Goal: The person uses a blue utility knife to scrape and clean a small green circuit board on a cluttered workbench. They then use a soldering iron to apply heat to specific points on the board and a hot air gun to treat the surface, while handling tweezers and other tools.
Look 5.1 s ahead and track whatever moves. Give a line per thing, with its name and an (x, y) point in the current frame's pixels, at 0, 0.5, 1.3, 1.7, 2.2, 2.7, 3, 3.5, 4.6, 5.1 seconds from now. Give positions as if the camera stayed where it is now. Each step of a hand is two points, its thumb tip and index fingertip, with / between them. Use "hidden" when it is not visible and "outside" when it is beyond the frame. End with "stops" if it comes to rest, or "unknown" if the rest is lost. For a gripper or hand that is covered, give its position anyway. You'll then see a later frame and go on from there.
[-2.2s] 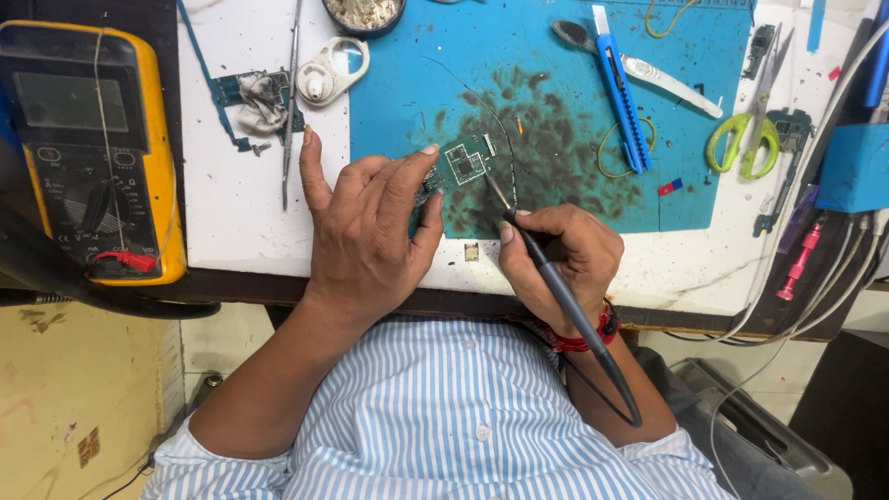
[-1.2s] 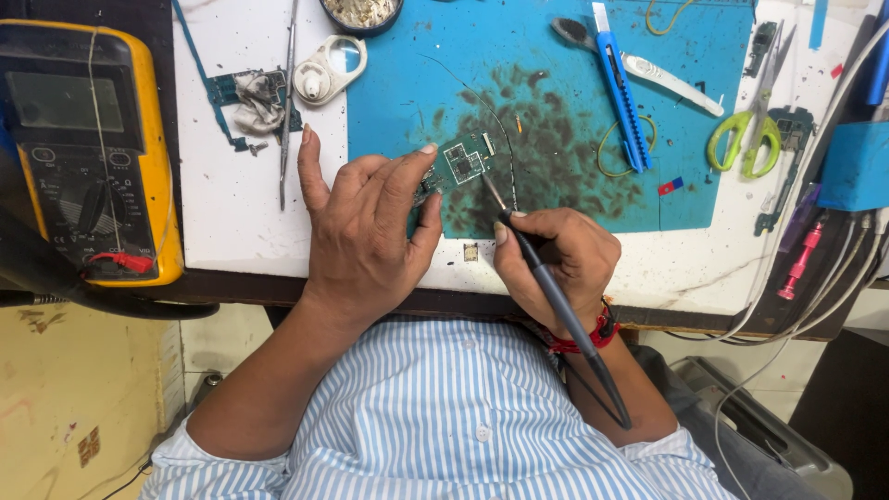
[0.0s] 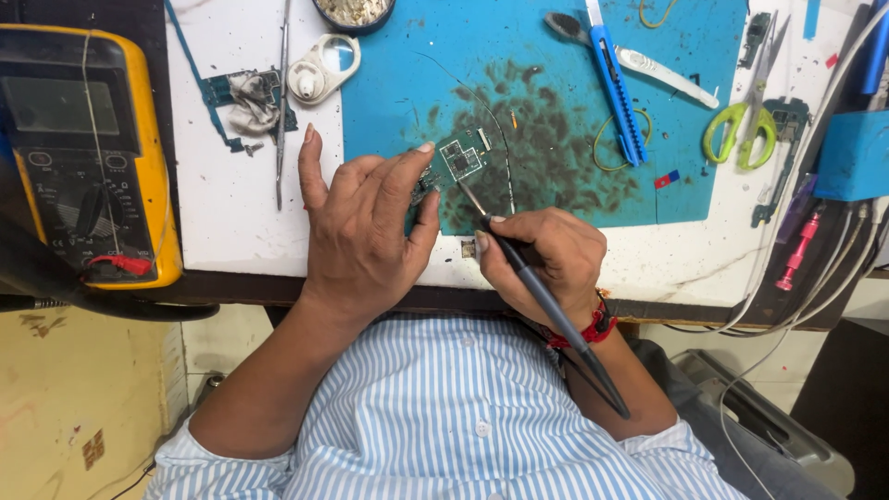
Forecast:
black soldering iron: (539, 290) (544, 291) (539, 288) (536, 286) (534, 282) (552, 291) (583, 275) (586, 302) (396, 170) hidden
left hand: (435, 198)/(423, 144) (435, 198)/(423, 145) (434, 198)/(423, 145) (436, 198)/(424, 145) (436, 199)/(424, 146) (435, 199)/(423, 144) (435, 207)/(421, 155) (432, 220)/(415, 165) (432, 305)/(449, 269) (214, 307)/(107, 248)
right hand: (485, 233)/(504, 224) (486, 232)/(505, 223) (483, 235)/(502, 224) (478, 234)/(496, 220) (478, 232)/(495, 214) (498, 231)/(514, 221) (539, 209)/(554, 202) (544, 216)/(555, 216) (283, 121)/(297, 90) unknown

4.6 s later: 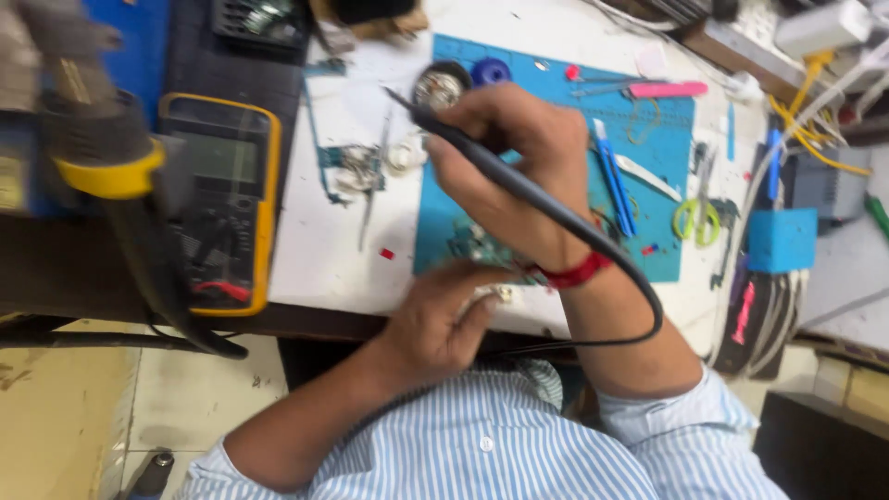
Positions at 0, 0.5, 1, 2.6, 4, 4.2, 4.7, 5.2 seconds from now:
round metal tin of flux: (440, 86) hidden hidden (465, 143) (470, 150) (469, 149) (469, 149) (476, 160)
steel tweezers: (611, 86) (611, 86) (611, 86) hidden (544, 169) (544, 169) (539, 169) (561, 158)
left hand: (500, 299)/(513, 272) (324, 288)/(252, 229) (438, 246)/(428, 199) (479, 180)/(452, 105) (479, 189)/(450, 120) (479, 189)/(449, 120) (477, 190)/(450, 120) (481, 204)/(454, 129)

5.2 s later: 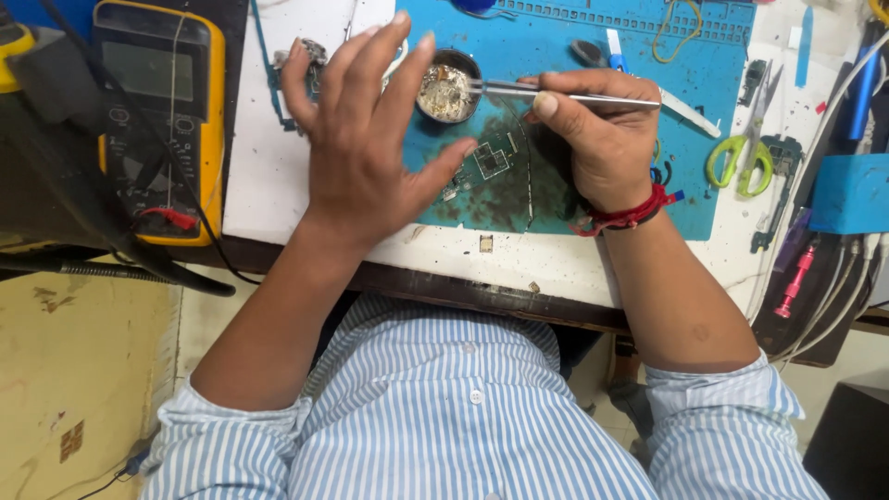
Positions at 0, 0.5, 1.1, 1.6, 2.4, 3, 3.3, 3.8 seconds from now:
steel tweezers: (563, 94) (589, 87) (486, 175) (564, 159) (657, 164) (592, 188) stops
black hot air gun with yellow collar: (42, 90) (38, 160) (502, 158) (560, 154) (496, 101) (442, 56) (446, 61) (452, 67)
left hand: (458, 152)/(415, 59) (109, 216)/(43, 190) (423, 251)/(387, 183) (510, 284)/(456, 180) unknown
right hand: (543, 101)/(546, 80) (570, 88)/(575, 55) (472, 200)/(466, 194) (509, 186)/(538, 158) (638, 159)/(645, 125) (570, 182)/(580, 163) stops

